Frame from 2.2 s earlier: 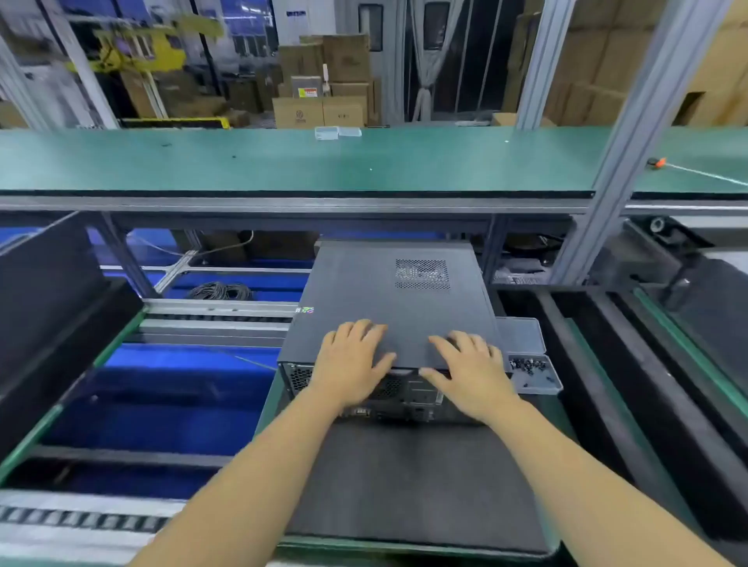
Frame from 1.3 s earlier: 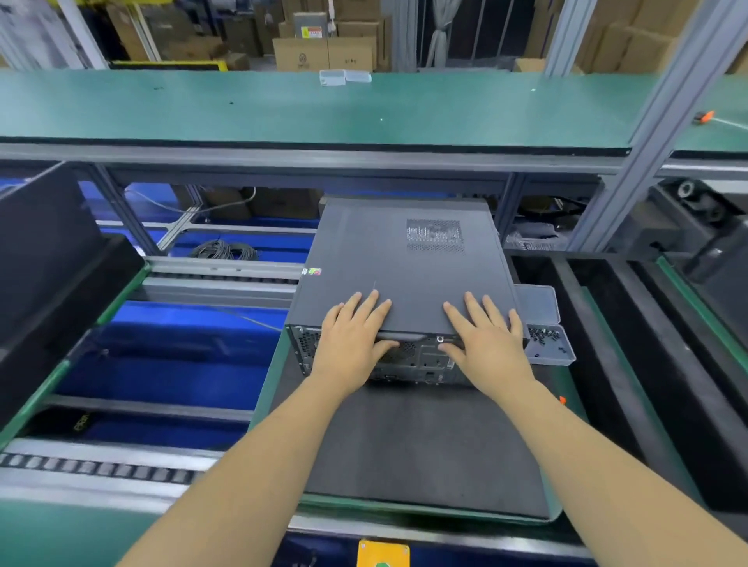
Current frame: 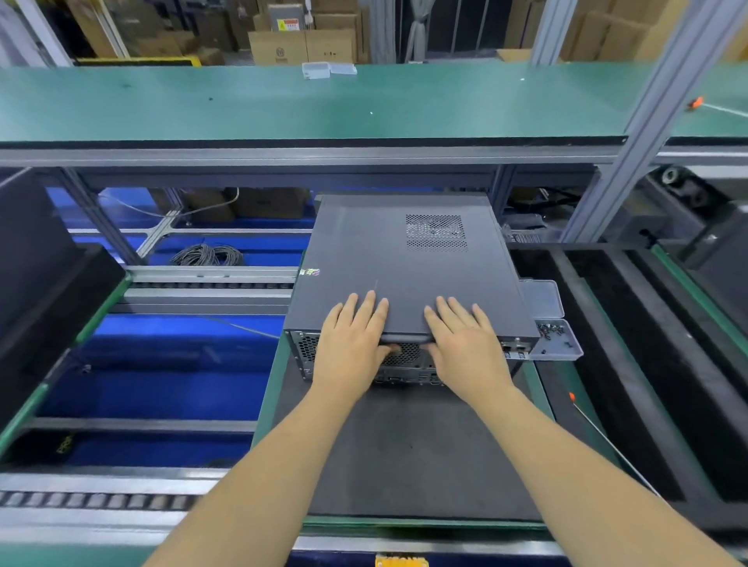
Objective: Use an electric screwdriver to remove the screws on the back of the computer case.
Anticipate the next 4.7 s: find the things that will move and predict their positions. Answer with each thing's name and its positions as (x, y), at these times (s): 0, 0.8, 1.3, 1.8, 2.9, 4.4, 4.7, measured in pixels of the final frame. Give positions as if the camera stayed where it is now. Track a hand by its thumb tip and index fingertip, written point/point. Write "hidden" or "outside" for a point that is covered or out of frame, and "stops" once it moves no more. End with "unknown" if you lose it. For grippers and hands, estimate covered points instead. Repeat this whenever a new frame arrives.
blue electric screwdriver: hidden hidden outside outside (355, 439) (363, 418) (364, 415)
left hand: (394, 344)/(379, 298) (359, 368)/(366, 338) (261, 541)/(229, 526) outside (370, 376)/(362, 399) (372, 353)/(383, 363) (372, 351)/(383, 361)
right hand: (427, 345)/(431, 309) (407, 358)/(396, 333) (297, 469)/(298, 472) (298, 490)/(294, 501) (337, 445)/(351, 381) (361, 472)/(345, 421) (362, 467)/(345, 417)

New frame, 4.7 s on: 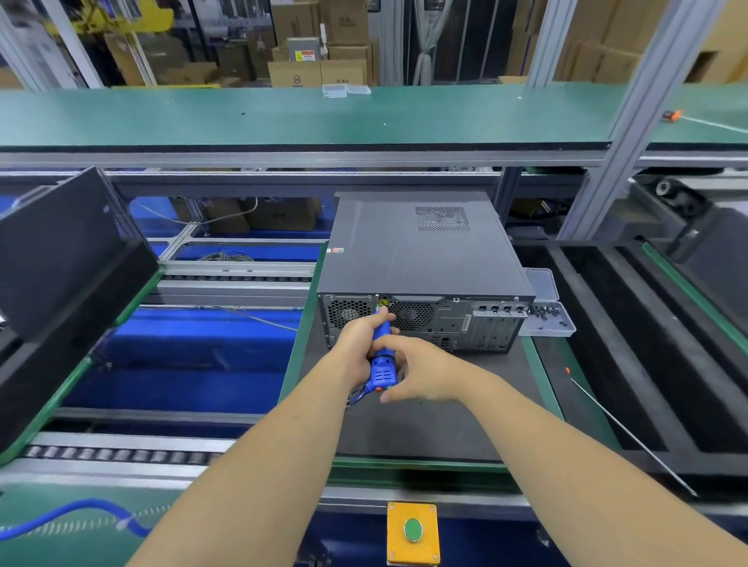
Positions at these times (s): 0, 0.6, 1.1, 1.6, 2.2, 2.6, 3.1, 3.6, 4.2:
blue electric screwdriver: (382, 355) (381, 352) (379, 354) (379, 353) (387, 361) (395, 366) (427, 368) (468, 364) (534, 362)
left hand: (387, 312)/(397, 322) (393, 324)/(396, 334) (392, 324)/(397, 333) (377, 299)/(383, 308) (384, 310)/(386, 311) (367, 349)/(370, 356) (403, 353)/(396, 365) (464, 324)/(472, 337) (526, 322)/(532, 337)
right hand: (380, 399)/(366, 360) (377, 397)/(363, 358) (370, 393)/(365, 362) (370, 399)/(366, 360) (380, 406)/(372, 368) (389, 412)/(382, 375) (415, 416)/(411, 377) (458, 414)/(453, 373) (521, 409)/(514, 368)

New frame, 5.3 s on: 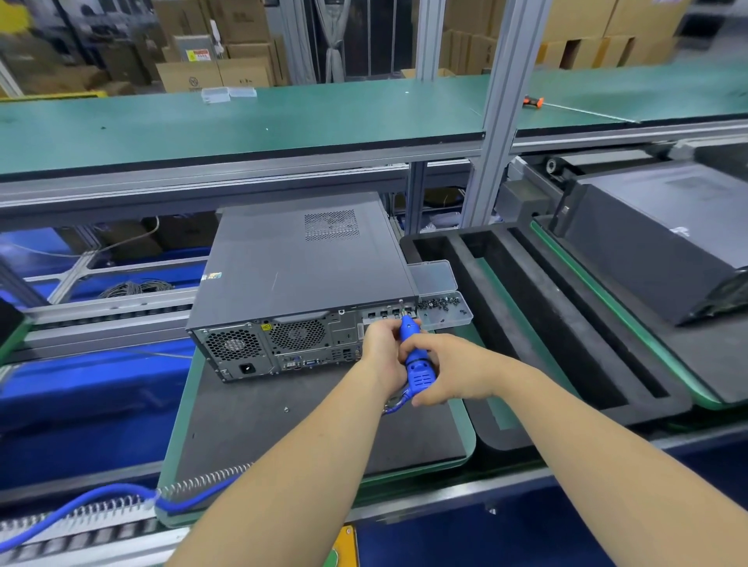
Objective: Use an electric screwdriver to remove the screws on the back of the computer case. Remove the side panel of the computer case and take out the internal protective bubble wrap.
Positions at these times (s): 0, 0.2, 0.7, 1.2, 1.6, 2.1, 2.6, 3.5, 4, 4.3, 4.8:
blue electric screwdriver: (415, 357) (416, 357) (409, 359) (392, 379) (338, 416) (301, 425) (179, 466) hidden hidden outside outside
small silver screw: hidden hidden hidden (383, 329) (353, 352) (317, 381) (282, 408) (282, 408) (282, 408) (295, 403) (298, 395)
left hand: (407, 330)/(422, 329) (409, 332)/(423, 329) (404, 302)/(410, 314) (381, 328)/(385, 331) (290, 410)/(289, 413) (321, 377)/(315, 402) (212, 459)/(205, 449) outside/(82, 557) (256, 408)/(252, 393) (282, 416)/(278, 413) (291, 395)/(294, 397)
right hand: (415, 404)/(401, 368) (414, 407)/(401, 371) (405, 413)/(397, 370) (395, 437)/(383, 395) (344, 477)/(334, 430) (296, 485)/(295, 435) (235, 473)/(240, 478) (214, 482)/(215, 485) (279, 419)/(278, 409) (301, 404)/(300, 399) (303, 395)/(304, 398)

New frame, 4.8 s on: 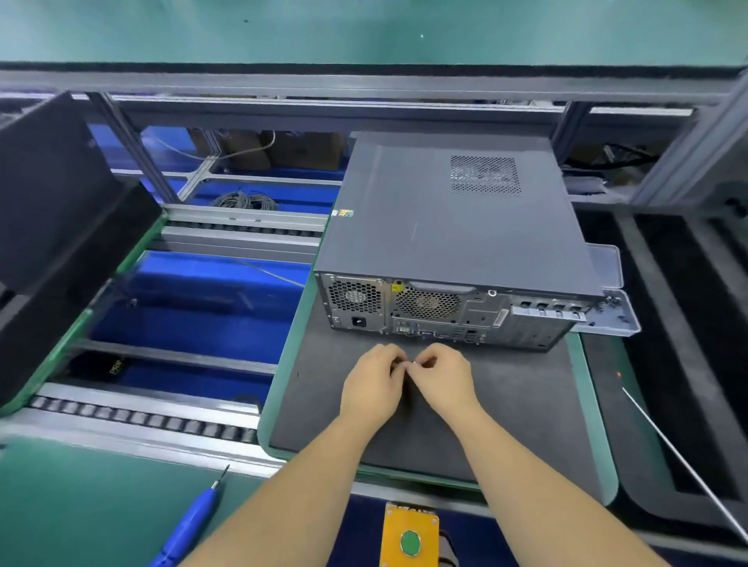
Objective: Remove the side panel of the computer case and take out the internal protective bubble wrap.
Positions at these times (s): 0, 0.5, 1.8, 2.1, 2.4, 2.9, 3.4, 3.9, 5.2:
dark gray vented side panel: (455, 208) (455, 208) (449, 213) (450, 214) (449, 213) (453, 75) outside outside outside
left hand: (402, 362)/(405, 364) (550, 358)/(553, 359) (447, 303)/(443, 225) (435, 302)/(444, 236) (434, 295)/(444, 240) (477, 87)/(508, 81) outside outside outside
right hand: (414, 365)/(416, 369) (598, 359)/(586, 361) (469, 299)/(472, 232) (478, 303)/(476, 249) (477, 300)/(483, 255) (595, 147)/(589, 137) outside outside outside

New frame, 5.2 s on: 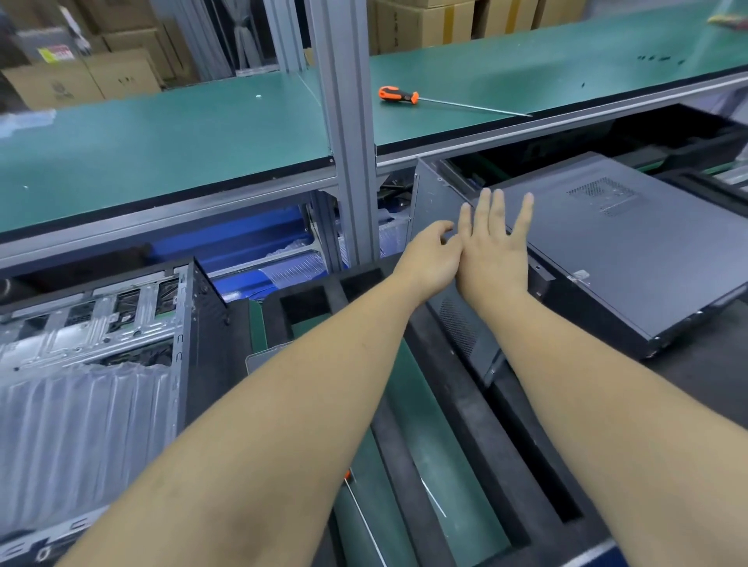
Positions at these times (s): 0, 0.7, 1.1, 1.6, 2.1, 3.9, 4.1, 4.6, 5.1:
dark gray vented side panel: (467, 286) (439, 287) stops
clear ribbed bubble wrap: (76, 438) (12, 460) (15, 459) (22, 457) outside hidden hidden hidden hidden
left hand: (457, 236)/(453, 226) (29, 447)/(30, 402) (38, 502)/(42, 445) (48, 512)/(61, 417) outside/(14, 413) unknown
right hand: (465, 254)/(471, 202) (49, 469)/(57, 406) (80, 495)/(105, 396) (80, 497)/(115, 453) outside/(28, 414) unknown

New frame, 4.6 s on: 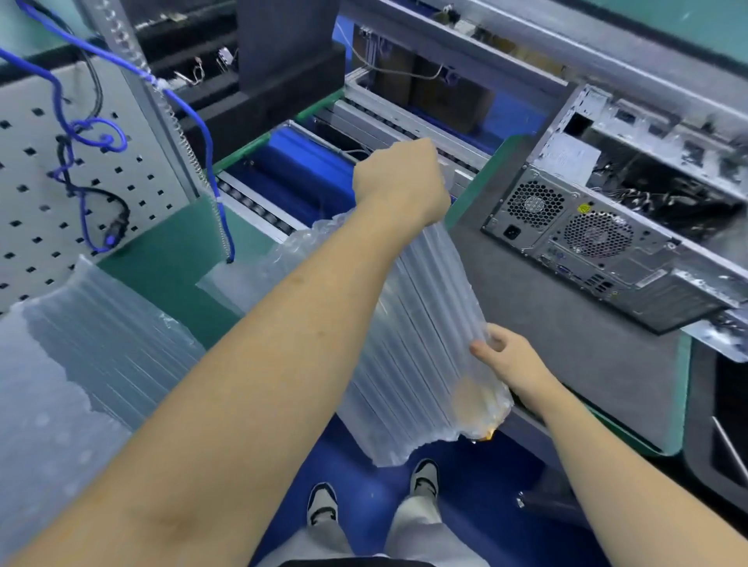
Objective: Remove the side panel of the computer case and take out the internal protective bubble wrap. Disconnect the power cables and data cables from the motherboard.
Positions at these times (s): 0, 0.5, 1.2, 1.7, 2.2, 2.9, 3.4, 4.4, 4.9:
dark gray computer case: (636, 210) (636, 210) (636, 210) (636, 210) (636, 210) (632, 197) (604, 215) (613, 223) (617, 215)
clear ribbed bubble wrap: (392, 333) (414, 402) (135, 399) (147, 334) (127, 338) hidden hidden hidden hidden
left hand: (431, 187)/(420, 175) (431, 384)/(411, 360) (294, 376)/(279, 340) (294, 336)/(303, 330) (326, 312)/(323, 310) (684, 217)/(691, 203) (596, 164)/(596, 125) (585, 185)/(567, 173) (647, 222)/(641, 212)
right hand: (457, 344)/(455, 333) (443, 367)/(486, 355) (315, 387)/(323, 358) (297, 369)/(289, 370) (344, 347)/(340, 356) outside (729, 227)/outside (737, 249)/outside (686, 244)/(674, 246)

